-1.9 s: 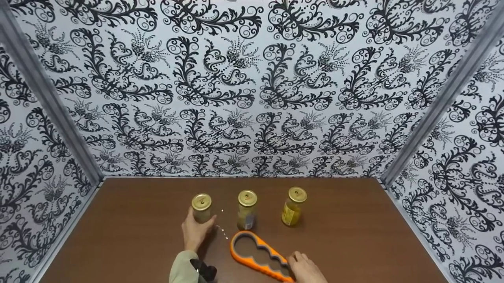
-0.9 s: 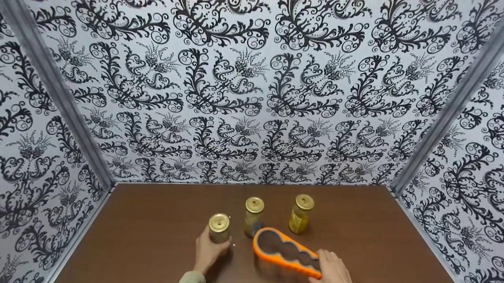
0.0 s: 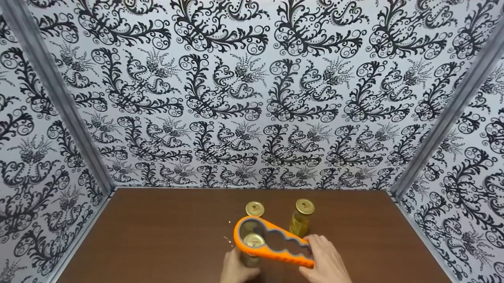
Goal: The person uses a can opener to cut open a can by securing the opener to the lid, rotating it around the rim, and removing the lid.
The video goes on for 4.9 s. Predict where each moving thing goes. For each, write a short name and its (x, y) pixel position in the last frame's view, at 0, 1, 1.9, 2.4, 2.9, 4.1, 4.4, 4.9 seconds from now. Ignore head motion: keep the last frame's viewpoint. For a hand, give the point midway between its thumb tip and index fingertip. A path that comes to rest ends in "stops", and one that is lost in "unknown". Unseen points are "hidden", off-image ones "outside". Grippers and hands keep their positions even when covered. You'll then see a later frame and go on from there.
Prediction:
orange and gray jar opener: (274, 242) (263, 248) (265, 251) (269, 266) (276, 251) (293, 262) (291, 266) (295, 267)
glass jar of pale food: (252, 253) (264, 261) hidden hidden (257, 256) (220, 231) (218, 222) (215, 219)
gold lid with white underside: (254, 241) (265, 249) (268, 251) (273, 266) (278, 251) (294, 263) (292, 267) (296, 269)
left hand: (258, 261) (270, 269) unknown
right hand: (301, 258) (293, 262) (298, 254) (294, 253) (304, 251) (314, 275) (311, 277) (318, 277)

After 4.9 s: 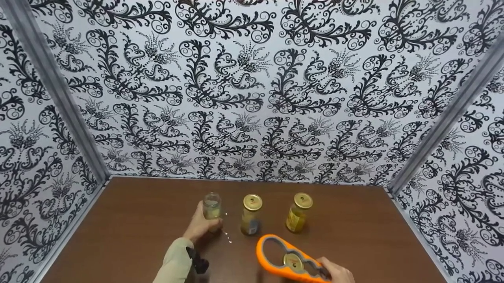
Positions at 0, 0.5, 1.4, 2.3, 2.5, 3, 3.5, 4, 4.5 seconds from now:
orange and gray jar opener: (292, 260) (291, 263) (264, 247) (251, 234) (252, 236) (255, 238) (265, 239) (277, 242) (283, 251)
gold lid with white underside: (293, 263) (291, 266) (265, 249) (253, 236) (254, 237) (256, 240) (252, 244) (236, 246) (218, 240)
left hand: (217, 214) (202, 226) (248, 240) (252, 230) (253, 230) (256, 233) (254, 239) (240, 239) (223, 235)
right hand: (315, 270) (311, 274) (288, 260) (273, 248) (273, 248) (280, 248) (290, 247) (302, 252) (309, 266)

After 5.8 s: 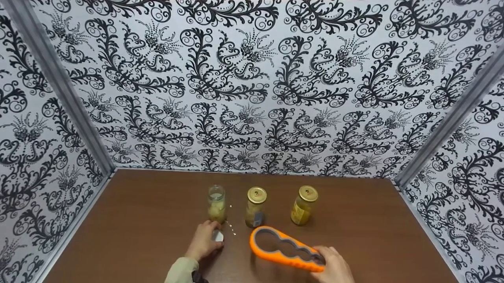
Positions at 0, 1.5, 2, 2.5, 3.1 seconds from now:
orange and gray jar opener: (287, 249) (292, 254) hidden hidden (316, 236)
gold lid with white underside: (257, 195) (257, 195) (259, 193) (257, 196) (257, 205)
left hand: (224, 239) (252, 215) (259, 212) (259, 215) (260, 224)

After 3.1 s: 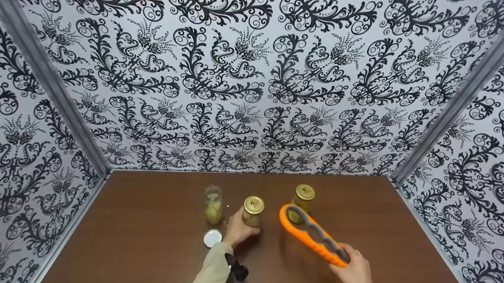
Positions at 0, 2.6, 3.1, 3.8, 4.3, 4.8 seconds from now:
orange and gray jar opener: (313, 234) (271, 227) (272, 241) (291, 215) (297, 220) (296, 225)
glass jar with blue label: (252, 216) hidden hidden (262, 246) (264, 236) (256, 219)
gold lid with white underside: (254, 205) (269, 227) (271, 240) (289, 214) (295, 218) (294, 222)
right hand: (335, 259) (306, 245) (308, 241) (320, 237) (322, 245) (320, 249)

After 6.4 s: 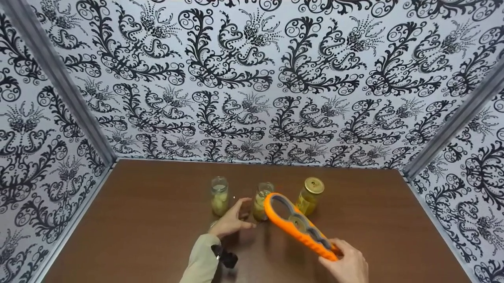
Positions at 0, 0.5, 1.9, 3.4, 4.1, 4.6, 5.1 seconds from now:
orange and gray jar opener: (300, 226) (291, 232) (271, 240) (284, 232) (295, 238) (301, 241) (305, 242)
gold lid with white underside: (298, 224) (290, 230) (269, 238) (260, 245) (263, 242) (262, 232) (266, 234)
left hand: (256, 215) (254, 228) (257, 233) (256, 235) (266, 234) (270, 233) (271, 234)
right hand: (323, 252) (317, 258) (299, 261) (311, 253) (321, 261) (326, 264) (330, 265)

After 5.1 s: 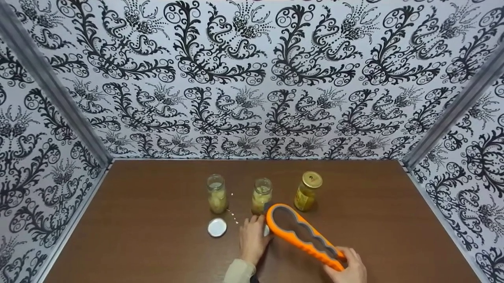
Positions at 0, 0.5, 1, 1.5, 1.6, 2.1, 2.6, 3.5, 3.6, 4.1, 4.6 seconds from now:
orange and gray jar opener: (305, 237) (311, 234) (322, 226) (346, 219) (348, 218) (360, 214) (342, 214) (320, 207) (314, 207) (293, 213) (282, 214)
gold-lidded jar with yellow label: (307, 192) (307, 192) (307, 192) (307, 192) (307, 192) (308, 191) (309, 198) (297, 211) (294, 211) (287, 220) (277, 222)
left hand: (270, 230) (280, 227) (293, 221) (299, 207) (300, 203) (309, 199) (313, 204) (303, 220) (300, 221) (294, 231) (282, 232)
right hand: (330, 259) (337, 259) (349, 250) (371, 246) (374, 246) (382, 243) (368, 242) (347, 231) (342, 230) (325, 231) (314, 233)

